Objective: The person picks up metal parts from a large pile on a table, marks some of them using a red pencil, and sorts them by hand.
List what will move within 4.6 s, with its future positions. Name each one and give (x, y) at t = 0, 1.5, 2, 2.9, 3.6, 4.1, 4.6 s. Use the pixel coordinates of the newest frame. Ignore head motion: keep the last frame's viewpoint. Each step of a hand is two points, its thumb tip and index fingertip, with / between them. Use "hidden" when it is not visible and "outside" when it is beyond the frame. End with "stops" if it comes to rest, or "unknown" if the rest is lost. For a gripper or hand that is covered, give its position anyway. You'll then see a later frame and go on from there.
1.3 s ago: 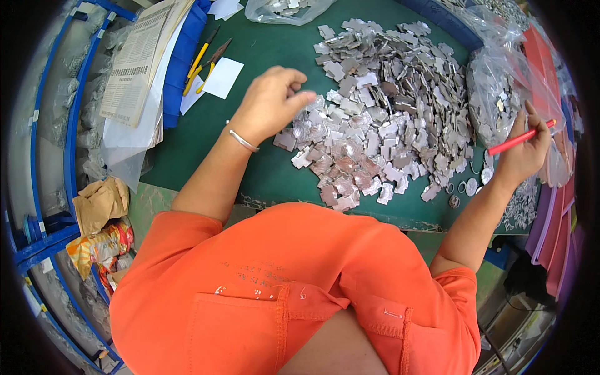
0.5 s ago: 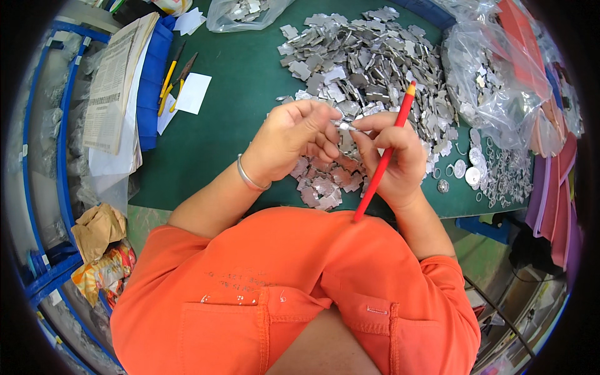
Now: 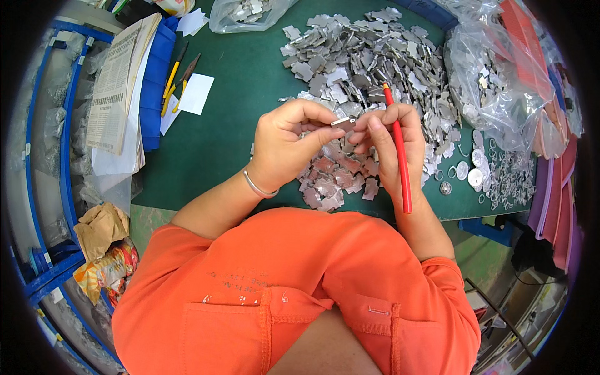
red pencil: (399, 148) (378, 149) (391, 144) (444, 72) (376, 140) (385, 136) (371, 142)
flat silver metal part: hidden hidden hidden (275, 138) (337, 116) stops
left hand: (338, 133)/(332, 120) (333, 129)/(331, 115) (332, 125)/(334, 118) (282, 156)/(276, 119) (326, 119)/(328, 104) (324, 118)/(324, 106) (323, 128)/(324, 113)
right hand: (374, 119)/(381, 118) (353, 131)/(369, 135) (363, 124)/(383, 119) (416, 45)/(425, 45) (347, 126)/(368, 122) (366, 110)/(379, 111) (343, 127)/(364, 124)

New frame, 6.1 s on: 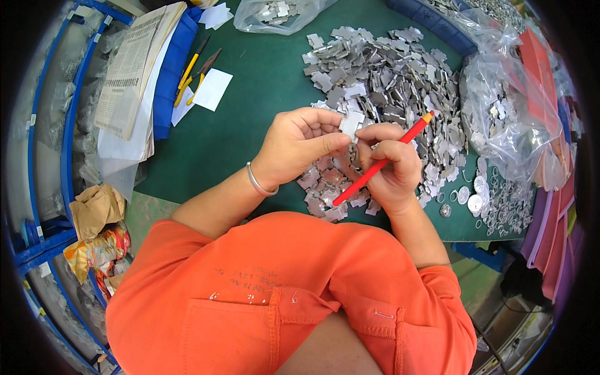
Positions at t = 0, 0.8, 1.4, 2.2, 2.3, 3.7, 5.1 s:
red pencil: (383, 160) (434, 86) (408, 145) (393, 151) (395, 149) (389, 145) (404, 146)
flat silver metal part: (352, 125) (400, 57) hidden hidden hidden hidden hidden
flat silver metal part: hidden hidden (324, 80) (363, 134) (362, 131) (368, 123) (365, 114)
left hand: (342, 137)/(343, 127) (324, 123)/(328, 110) (320, 84)/(317, 73) (350, 122)/(353, 126) (350, 123)/(353, 125) (356, 121)/(358, 119) (348, 121)/(350, 111)
right hand: (363, 141)/(378, 150) (410, 61)/(425, 64) (387, 118)/(399, 117) (378, 129)/(391, 134) (380, 127)/(392, 132) (368, 132)/(385, 133) (381, 125)/(401, 131)

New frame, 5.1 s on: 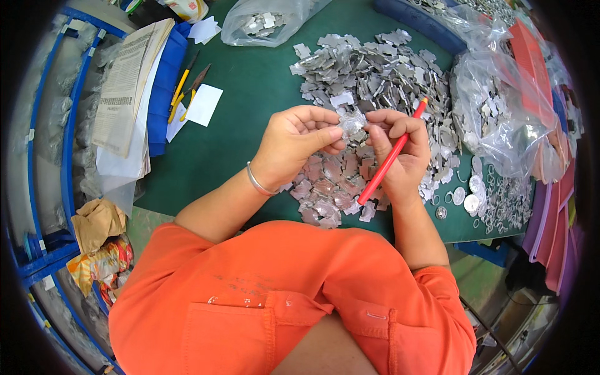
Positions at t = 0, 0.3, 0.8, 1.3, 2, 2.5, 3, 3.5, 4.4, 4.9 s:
red pencil: (394, 153) (389, 158) (395, 152) (398, 166) (394, 150) (392, 165) (398, 168) (393, 170) (385, 163) (447, 172)
flat silver metal part: (352, 123) (351, 132) (348, 138) (356, 143) (351, 121) (356, 138) (356, 151) (360, 150) (351, 138) (435, 127)
left hand: (336, 131)/(339, 120) (333, 130)/(337, 122) (329, 143)/(331, 147) (340, 170)/(341, 175) (339, 126)/(338, 106) (346, 142)/(347, 127) (341, 151)/(347, 151) (334, 136)/(338, 131) (343, 143)/(340, 131) (326, 126)/(322, 114)
right hand: (369, 133)/(390, 137) (360, 143)/(384, 148) (361, 135)/(371, 136) (367, 145)/(387, 144) (368, 138)/(388, 136) (367, 149)/(384, 159) (377, 148)/(387, 145) (364, 152)/(386, 160) (368, 147)/(379, 155) (432, 137)/(447, 153)

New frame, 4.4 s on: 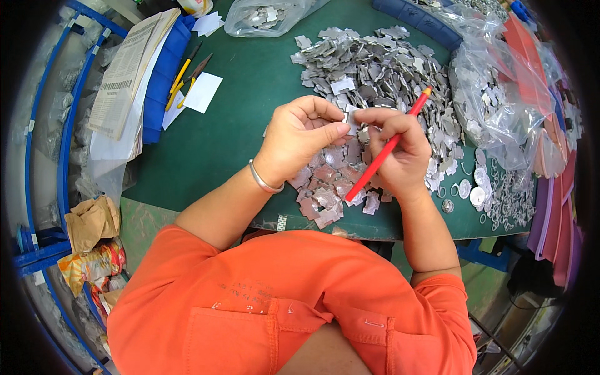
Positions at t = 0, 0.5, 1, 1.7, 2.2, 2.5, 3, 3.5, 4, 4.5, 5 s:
red pencil: (389, 145) (454, 147) (406, 140) (403, 165) (404, 165) (514, 119) (389, 153) (400, 165) (406, 171) (513, 127) (409, 165)
flat silver metal part: (352, 120) (438, 101) hidden hidden hidden hidden hidden hidden hidden hidden hidden
flat silver metal part: hidden hidden (332, 111) (362, 129) (361, 153) hidden hidden hidden hidden hidden hidden
flat silver metal part: hidden hidden hidden hidden hidden hidden (361, 127) (360, 134) (362, 144) hidden hidden
flat silver metal part: hidden hidden hidden hidden hidden hidden hidden hidden hidden (353, 138) (370, 139)
left hand: (344, 125)/(341, 114) (326, 107)/(323, 94) (328, 116)/(324, 105) (350, 134)/(351, 114) (340, 144)/(350, 151) (327, 118)/(328, 107) (347, 135)/(344, 126) (352, 131)/(356, 123) (347, 143)/(352, 137) (346, 140)/(346, 129) (354, 134)/(358, 129)
right hand: (371, 130)/(383, 135) (436, 113)/(454, 125) (391, 127)/(402, 124) (383, 139)/(401, 149) (380, 143)/(401, 141) (511, 98)/(518, 110) (360, 147)/(384, 143) (372, 148)/(388, 156) (382, 147)/(400, 150) (511, 104)/(516, 110) (379, 146)/(399, 156)

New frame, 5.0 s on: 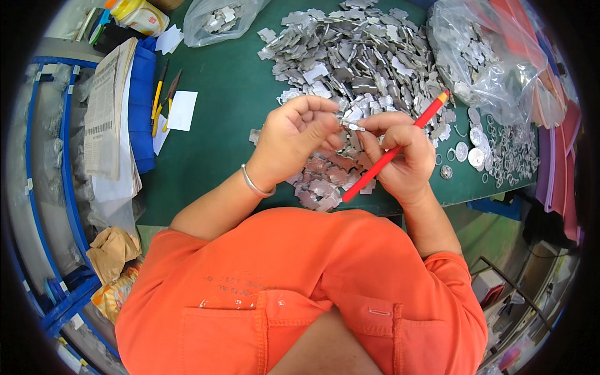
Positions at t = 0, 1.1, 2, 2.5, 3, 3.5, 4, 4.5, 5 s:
red pencil: (396, 147) (503, 78) (420, 157) (422, 151) (410, 157) (502, 64) (402, 88) (407, 147) (395, 143)
flat silver metal part: hidden (329, 99) (378, 136) (368, 145) (363, 143) hidden hidden hidden hidden
left hand: (336, 123)/(339, 117) (329, 107)/(328, 94) (362, 132)/(364, 123) (359, 151)/(357, 137) (345, 147)/(349, 136) (328, 175)/(326, 131) (340, 133)/(332, 91) (348, 119)/(356, 113) (336, 122)/(342, 106)
right hand: (362, 132)/(384, 140) (494, 62)/(503, 72) (384, 144)/(409, 152) (402, 131)/(413, 130) (380, 138)/(393, 133) (494, 61)/(500, 56) (392, 83)/(402, 83) (378, 124)/(398, 137) (364, 130)/(383, 140)

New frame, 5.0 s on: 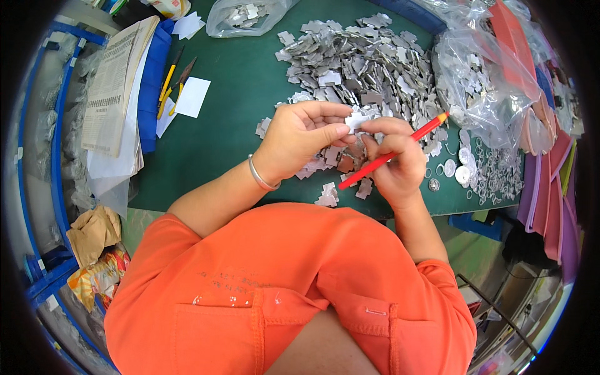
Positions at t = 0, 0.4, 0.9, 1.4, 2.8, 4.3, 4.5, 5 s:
red pencil: (394, 151) (396, 151) (389, 155) (384, 154) (378, 130) (490, 109) (384, 138) (378, 153)
flat silver metal part: (357, 122) (361, 129) (358, 119) (351, 125) (340, 115) hidden hidden hidden
flat silver metal part: hidden hidden hidden hidden hidden (319, 130) (318, 130) (339, 130)
left hand: (343, 127)/(349, 114) (345, 133)/(346, 116) (347, 133)/(354, 122) (341, 131)/(349, 123) (326, 104)/(320, 89) (321, 134)/(321, 121) (319, 136)/(320, 125) (327, 120)/(333, 121)
right hand: (367, 137)/(384, 147) (370, 139)/(393, 144) (354, 140)/(375, 149) (358, 139)/(380, 141) (352, 120)/(372, 123) (483, 91)/(490, 94) (374, 121)/(389, 123) (351, 133)/(369, 143)

